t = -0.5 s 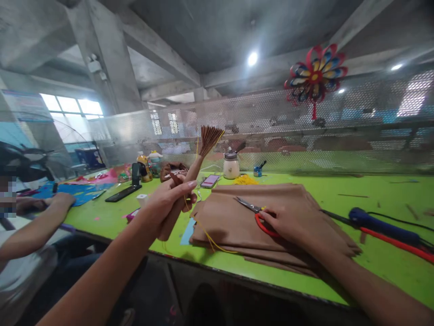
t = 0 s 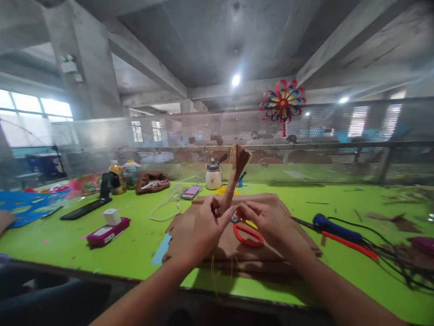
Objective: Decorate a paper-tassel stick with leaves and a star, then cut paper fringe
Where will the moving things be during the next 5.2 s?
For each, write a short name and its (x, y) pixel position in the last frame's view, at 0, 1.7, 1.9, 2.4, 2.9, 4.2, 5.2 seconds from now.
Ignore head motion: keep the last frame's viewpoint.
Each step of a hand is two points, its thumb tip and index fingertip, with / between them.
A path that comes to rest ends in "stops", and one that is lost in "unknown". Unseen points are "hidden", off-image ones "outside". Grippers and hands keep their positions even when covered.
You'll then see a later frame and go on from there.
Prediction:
brown paper-tassel stick with yellow string: (229, 190) (231, 199) (226, 194) (223, 196) (226, 197) (219, 204) (227, 213)
blue hot glue gun: (334, 228) (334, 228) (334, 228) (334, 228) (334, 228) (334, 228) (326, 214)
scissors with red and yellow handles: (243, 227) (243, 227) (243, 227) (243, 227) (243, 227) (237, 217) (243, 222)
left hand: (233, 208)/(221, 212) (234, 200)/(238, 200) (227, 195)/(235, 197) (224, 198)/(231, 198) (225, 199)/(229, 200) (221, 205)/(222, 207) (229, 212)/(231, 210)
right hand: (241, 207)/(239, 219) (240, 202)/(229, 210) (232, 221)/(229, 221) (234, 214)/(233, 222) (231, 229)/(231, 235) (249, 230)/(250, 236) (331, 225)/(333, 223)

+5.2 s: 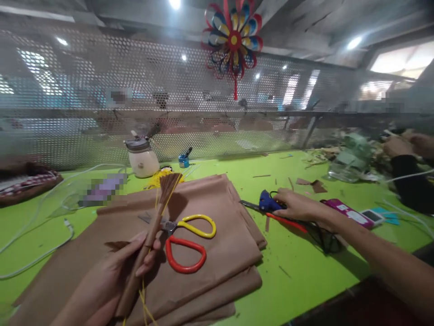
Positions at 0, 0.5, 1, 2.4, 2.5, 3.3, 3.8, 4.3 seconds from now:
brown paper-tassel stick with yellow string: (149, 243) (146, 240) (143, 226) (158, 217) stops
blue hot glue gun: (273, 203) (291, 178) (201, 202) (198, 232) (198, 231) (201, 229) (195, 235) (196, 234)
small pleated brown paper leaf: (117, 245) (118, 251) hidden hidden hidden (138, 259) stops
left hand: (152, 242)/(159, 233) (146, 242)/(151, 240) (148, 227)/(155, 231) (151, 241)/(162, 220) (152, 241)/(162, 221) stops
right hand: (275, 212)/(276, 206) (289, 191)/(284, 183) (203, 209)/(205, 216) (197, 246)/(203, 249) (198, 244)/(200, 246) (200, 242)/(202, 241) (197, 249)/(199, 251) (200, 248)/(202, 251)

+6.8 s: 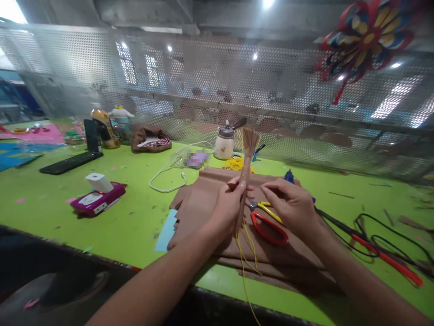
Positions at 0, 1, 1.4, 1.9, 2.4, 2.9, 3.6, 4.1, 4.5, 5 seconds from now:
brown paper-tassel stick with yellow string: (244, 181) (249, 180) (252, 180) (256, 194) (254, 187) (259, 188) (267, 191) stops
small pleated brown paper leaf: (231, 186) (241, 189) (245, 191) (270, 193) (271, 189) (289, 181) (284, 181) (282, 184) stops
right hand: (263, 193)/(258, 193) (233, 178)/(232, 180) (253, 188)/(249, 188) (282, 195)/(276, 193) (277, 192)/(272, 189) (282, 188)/(280, 193) (278, 191)/(276, 193) (276, 195)/(275, 195) (275, 198)/(271, 195) (275, 198)/(272, 197)

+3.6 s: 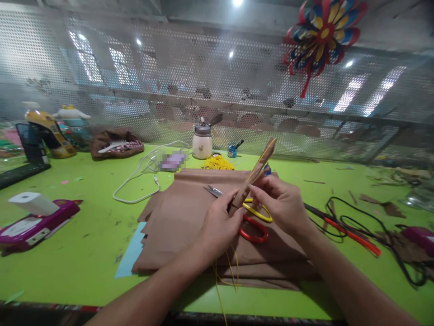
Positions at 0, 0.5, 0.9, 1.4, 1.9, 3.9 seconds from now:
small pleated brown paper leaf: (258, 179) (257, 183) (256, 184) (256, 186) (256, 186) (235, 174)
left hand: (243, 210)/(249, 190) (245, 206)/(248, 191) (242, 199)/(245, 194) (243, 200)/(244, 196) (243, 201)/(245, 196) (238, 195)/(240, 193)

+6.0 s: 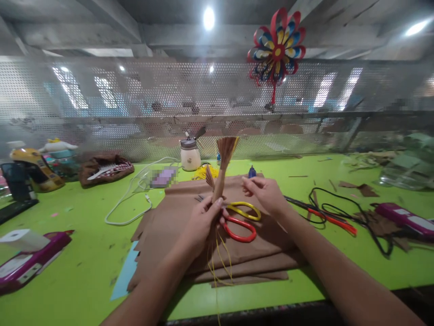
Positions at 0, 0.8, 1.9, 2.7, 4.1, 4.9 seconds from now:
brown paper-tassel stick with yellow string: (218, 195) (204, 188) (212, 192) (212, 193) (210, 190) (201, 189)
blue hot glue gun: (253, 174) (253, 184) (249, 185) (250, 186) (250, 188) (253, 177)
small pleated brown paper leaf: (210, 178) (193, 179) (204, 180) (203, 180) (203, 180) (192, 178)
left hand: (226, 202)/(227, 203) (212, 196)/(214, 203) (215, 198)/(223, 196) (215, 197)/(223, 197) (215, 196)/(223, 195) (207, 193)/(213, 192)
right hand: (244, 183)/(243, 190) (260, 191)/(257, 182) (259, 197)/(256, 208) (258, 198)/(262, 214) (255, 200)/(260, 213) (255, 186)/(257, 182)

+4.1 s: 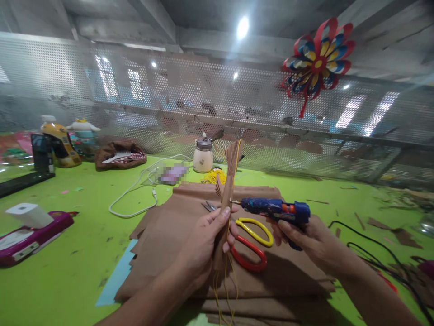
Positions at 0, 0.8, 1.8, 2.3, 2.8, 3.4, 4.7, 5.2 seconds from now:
brown paper-tassel stick with yellow string: (226, 201) (216, 198) (206, 189) (207, 186) (219, 184) (231, 205) (245, 216) (244, 217)
blue hot glue gun: (277, 211) (269, 192) (266, 199) stops
small pleated brown paper leaf: (219, 187) (208, 183) (186, 169) (190, 169) (203, 168) (225, 186) (238, 195) (237, 195)
small pleated brown paper leaf: hidden hidden hidden hidden hidden (243, 217) (269, 201) (264, 203)
left hand: (231, 209)/(238, 209) (222, 204)/(227, 203) (210, 216)/(231, 204) (209, 209)/(226, 201) (227, 200)/(234, 211) (243, 218)/(243, 211) (255, 233)/(258, 231) (255, 236)/(254, 231)
right hand: (279, 225)/(280, 240) (269, 202)/(272, 198) (201, 216)/(201, 199) unknown

